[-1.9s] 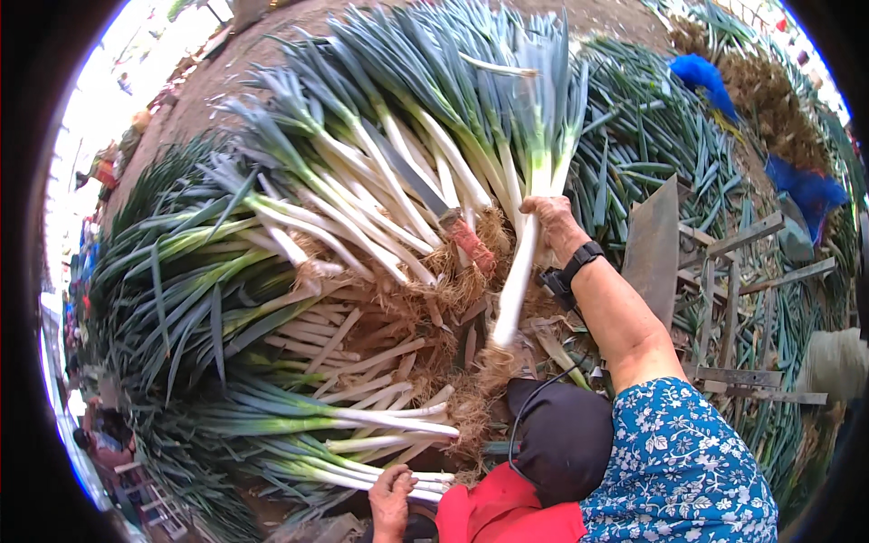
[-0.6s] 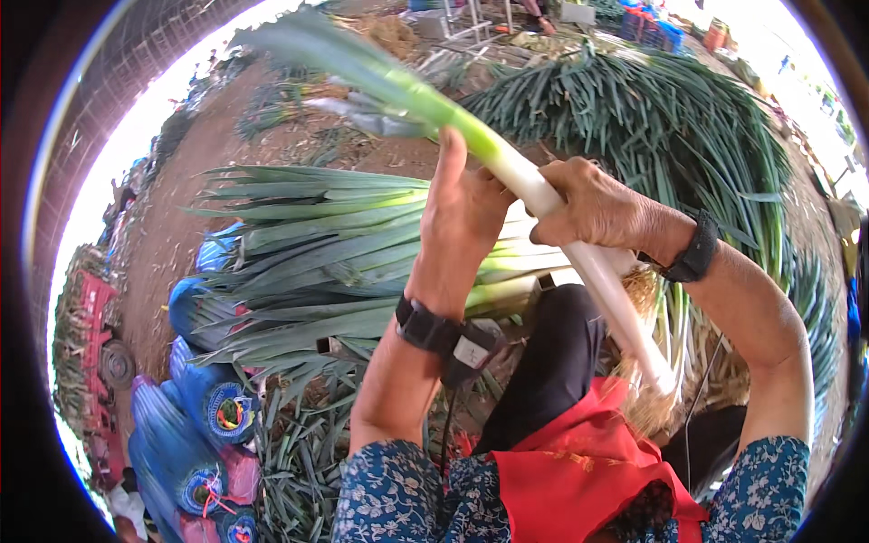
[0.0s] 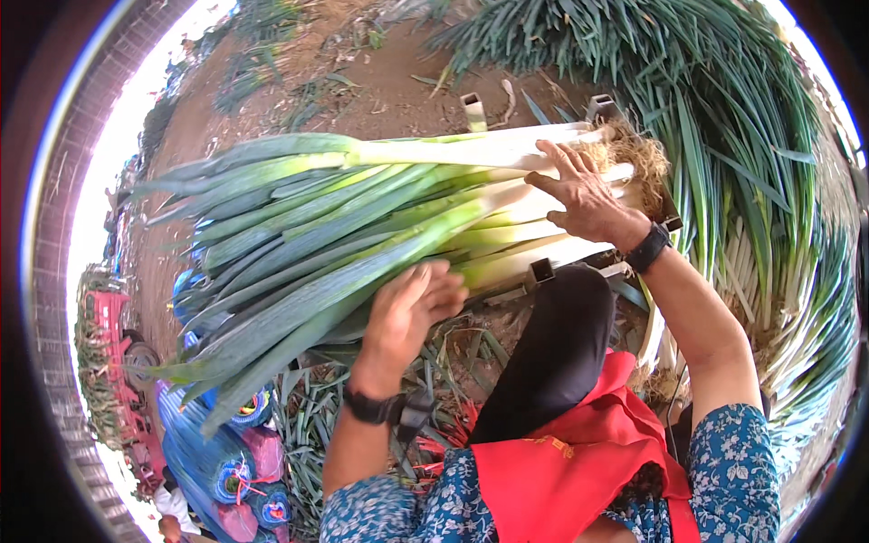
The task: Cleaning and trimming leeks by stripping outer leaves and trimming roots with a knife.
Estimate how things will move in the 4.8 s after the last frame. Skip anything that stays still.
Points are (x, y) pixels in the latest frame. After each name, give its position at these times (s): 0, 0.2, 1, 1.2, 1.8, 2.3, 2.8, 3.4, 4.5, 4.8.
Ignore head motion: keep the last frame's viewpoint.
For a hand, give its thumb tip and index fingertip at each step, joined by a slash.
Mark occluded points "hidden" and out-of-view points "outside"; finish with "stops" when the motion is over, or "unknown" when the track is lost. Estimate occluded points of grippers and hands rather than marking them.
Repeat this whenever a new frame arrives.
bunch of leeks: (414, 183) (406, 189) (420, 196) (454, 246) (437, 230) (436, 236) (442, 234) (442, 234) hidden hidden
left hand: (423, 270)/(447, 273) (439, 309)/(423, 275) (374, 215)/(390, 171) (451, 265)/(466, 232) (472, 278)/(476, 249) (470, 283)/(473, 218) (482, 288)/(470, 231) (476, 282)/(465, 220) (531, 182)/(522, 180) (516, 179)/(505, 169)
right hand: (555, 208)/(533, 176) (542, 206)/(532, 175) (572, 219)/(575, 185) (592, 237)/(589, 208) (545, 192)/(542, 172) (550, 225)/(548, 206) (567, 219)/(574, 212) (525, 218)/(529, 216) (702, 446)/(699, 445) (703, 423)/(700, 424)

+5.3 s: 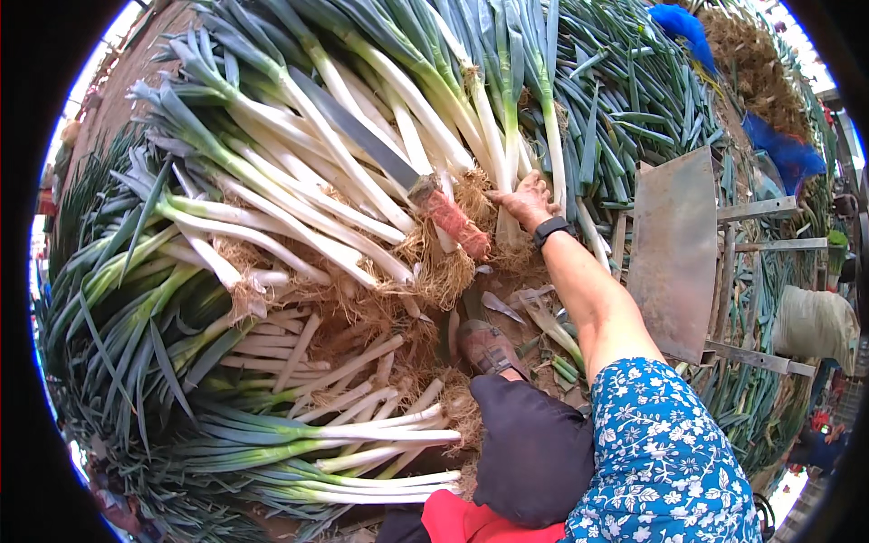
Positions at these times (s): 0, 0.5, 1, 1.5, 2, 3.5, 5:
bunch of three leeks: (497, 98) (513, 111) (658, 317) hidden hidden outside outside
right hand: (489, 190)/(531, 168) (505, 221)/(506, 210) (609, 333)/(562, 329) outside outside outside outside

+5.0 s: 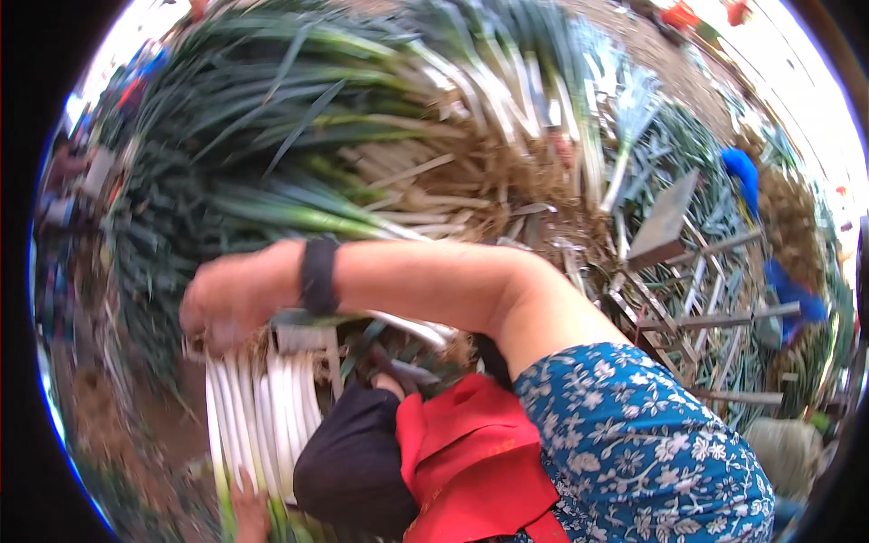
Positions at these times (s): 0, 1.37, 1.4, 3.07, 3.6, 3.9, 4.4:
bunch of thick leeks: hidden (621, 159) (618, 158) (615, 159) (665, 235) (637, 256) (708, 278)
single slender leek: hidden hidden hidden (573, 141) (570, 178) (539, 167) (539, 167)
left hand: (261, 499)/(241, 474) (464, 262)/(455, 259) (464, 267)/(455, 265) (465, 313)/(457, 306) (592, 311)/(585, 286) (594, 342)/(585, 307) (630, 481)/(614, 381)
right hand: (225, 352)/(215, 331) (596, 209)/(601, 211) (592, 208)/(597, 209) (585, 187)/(586, 190) (590, 295)/(575, 282) (584, 275)/(555, 279) (628, 246)/(604, 247)

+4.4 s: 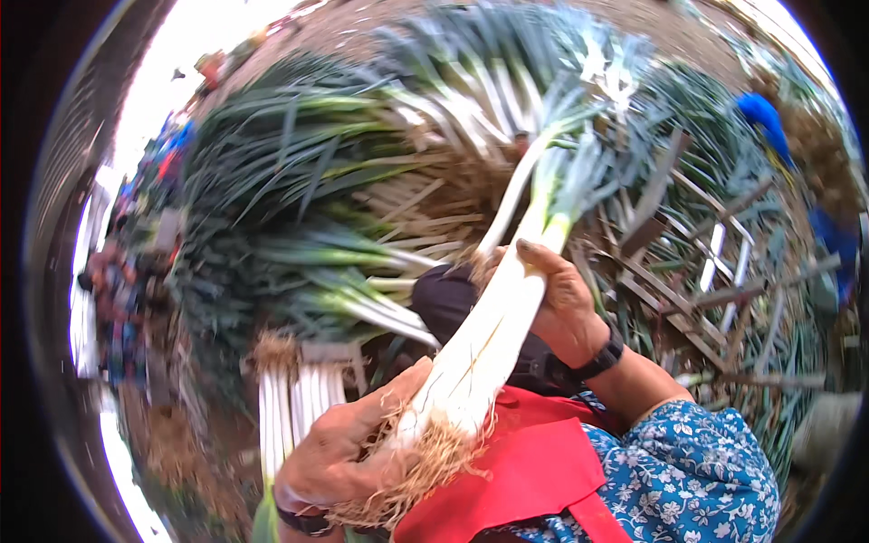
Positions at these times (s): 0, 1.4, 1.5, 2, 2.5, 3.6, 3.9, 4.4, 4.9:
bunch of thick leeks: (523, 271) (284, 529) (287, 526) (271, 501) (273, 498) (273, 498) (273, 498) (266, 493) (281, 499)
left hand: (428, 450)/(430, 368) outside outside (306, 521)/(289, 511) (316, 515)/(294, 508) (322, 513)/(302, 507) (314, 507)/(302, 505) (300, 489)/(283, 491) (302, 499)/(280, 497)
right hand: (525, 242)/(504, 247) (290, 437)/(268, 453) (294, 445)/(273, 457) (298, 437)/(271, 439) (303, 378)/(288, 374) (278, 335)/(279, 337) (281, 255)/(265, 247) (269, 412)/(256, 413) (282, 418)/(282, 416)

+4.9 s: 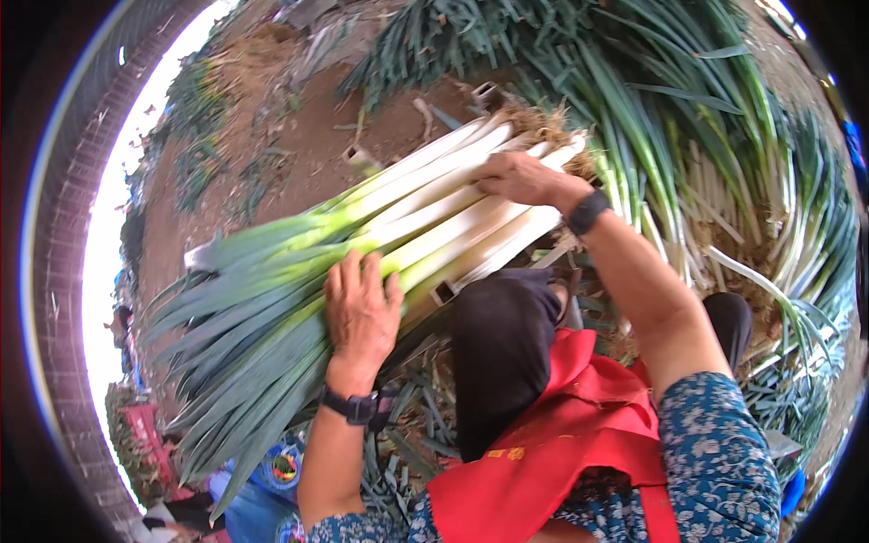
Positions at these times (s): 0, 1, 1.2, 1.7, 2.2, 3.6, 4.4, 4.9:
single slender leek: (774, 289) (774, 289) (757, 277) (778, 287) (724, 134) (325, 235) (311, 249) (317, 261)
left hand: (395, 278)/(375, 248) (342, 256)/(339, 238) (343, 264)/(329, 243) (394, 264)/(364, 242) (414, 240)/(381, 216) (379, 227)/(360, 230) (268, 282)/(250, 313) (177, 331)/(163, 338)
right hand: (479, 184)/(474, 179) (754, 271)/(749, 274) (736, 264)/(730, 263) (772, 275)/(774, 270) (695, 162)/(692, 137) (445, 178)/(451, 175) (440, 189)/(438, 173) (439, 191)/(436, 176)

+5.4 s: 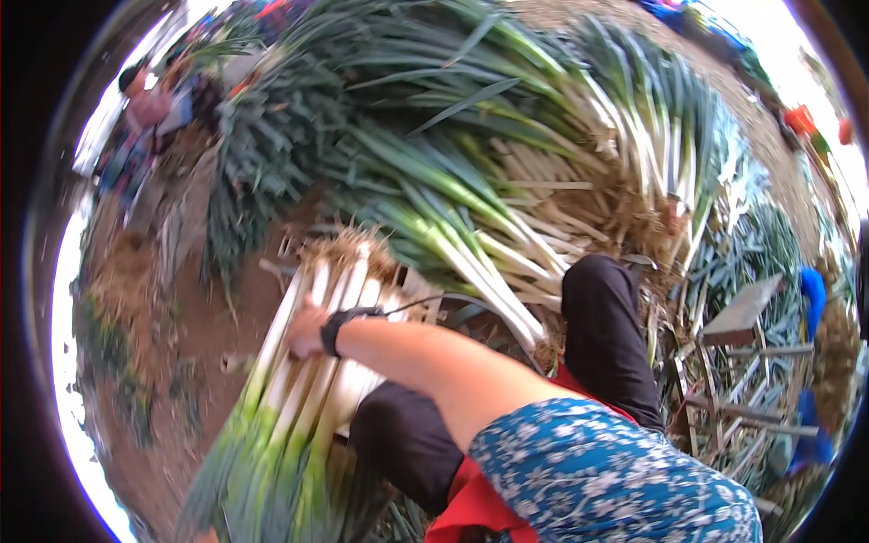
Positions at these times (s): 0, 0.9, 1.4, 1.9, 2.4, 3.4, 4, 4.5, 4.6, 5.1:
long knife with red handle: (673, 194) (673, 194) (673, 196) (627, 132) (621, 147) (621, 147) (621, 147) (621, 147) (621, 147) hidden
bunch of long leeks: hidden (692, 173) (692, 173) (692, 173) (685, 173) (713, 213) (428, 445) (251, 468) (271, 465) (258, 483)
left hand: (203, 518)/(199, 512) (552, 344)/(552, 335) (585, 315)/(577, 311) (578, 321)/(569, 316) (575, 336)/(566, 332) (593, 239)/(586, 246) (351, 443)/(413, 332) (260, 470)/(281, 446) (295, 471)/(321, 454) (275, 517)/(237, 492)
right hand: (304, 353)/(305, 350) (666, 268)/(662, 272) (670, 235)/(676, 225) (635, 188)/(636, 175) (667, 200)/(686, 206) (693, 261)/(671, 245) outside/(440, 534) (346, 348)/(311, 336) (345, 346)/(311, 337) (344, 354)/(303, 340)

